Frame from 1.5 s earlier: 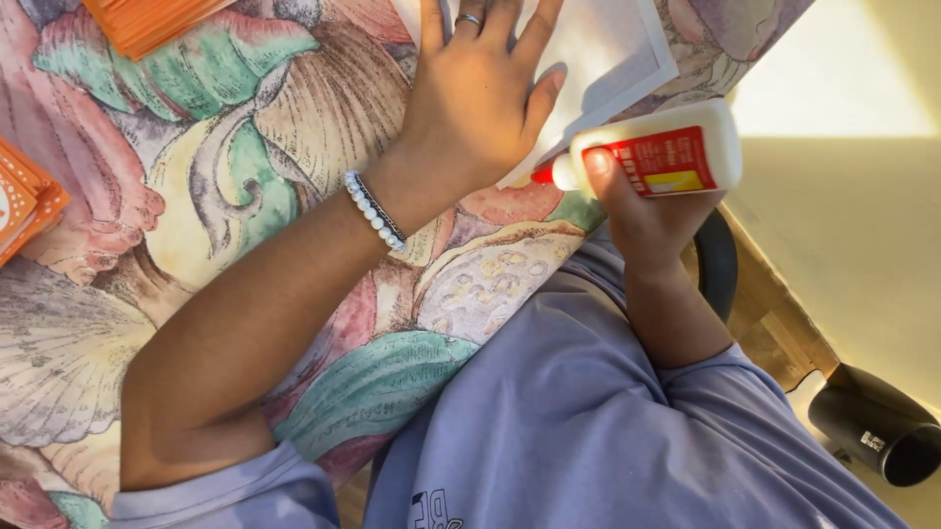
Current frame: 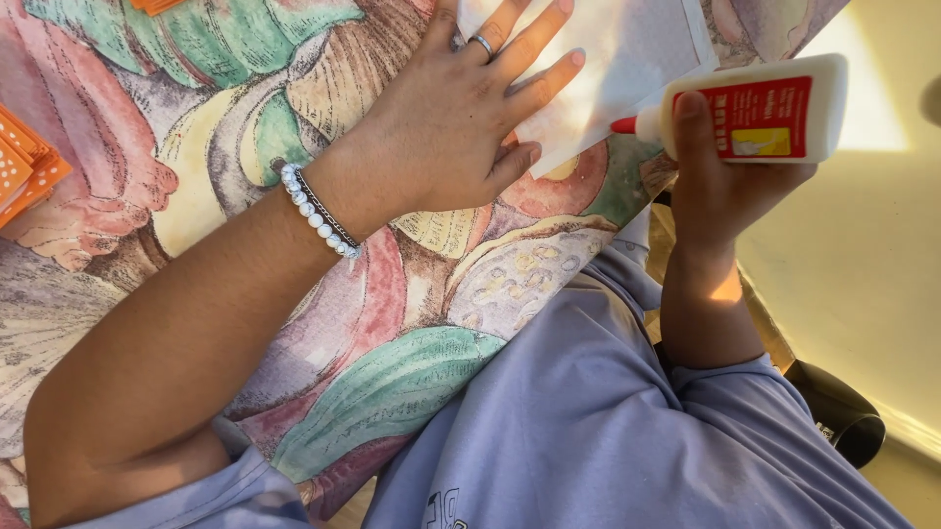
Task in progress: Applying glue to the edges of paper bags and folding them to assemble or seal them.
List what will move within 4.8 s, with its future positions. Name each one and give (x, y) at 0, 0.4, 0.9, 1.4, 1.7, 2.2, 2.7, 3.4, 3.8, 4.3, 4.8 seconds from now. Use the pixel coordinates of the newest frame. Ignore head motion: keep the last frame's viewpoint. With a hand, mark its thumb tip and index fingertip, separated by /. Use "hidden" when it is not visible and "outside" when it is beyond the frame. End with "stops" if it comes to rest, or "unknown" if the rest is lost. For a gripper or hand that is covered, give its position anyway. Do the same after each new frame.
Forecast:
white glue bottle with red label and tip: (743, 116) (730, 122) (773, 101) (790, 85) (738, 121) (818, 71) (824, 68) (830, 17) outside outside outside
white paper waffle bag with orange print: (595, 44) (590, 47) (590, 40) (596, 39) (597, 40) (593, 39) (589, 32) (586, 41) (582, 69) (577, 81) (578, 94)
left hand: (537, 151)/(582, 54) (534, 154)/(579, 55) (535, 150)/(579, 53) (537, 144)/(584, 50) (537, 149)/(583, 53) (538, 146)/(581, 51) (541, 153)/(582, 53) (538, 161)/(577, 62) (549, 169)/(584, 142) (552, 189)/(562, 175) (617, 269)/(593, 223)
right hand: (672, 95)/(718, 103) (671, 102)/(707, 109) (709, 87)/(742, 89) (728, 66)/(765, 85) (703, 85)/(734, 96) (765, 51)/(774, 78) (801, 39)/(800, 73) outside outside (603, 61)/outside (666, 61)/(686, 46)

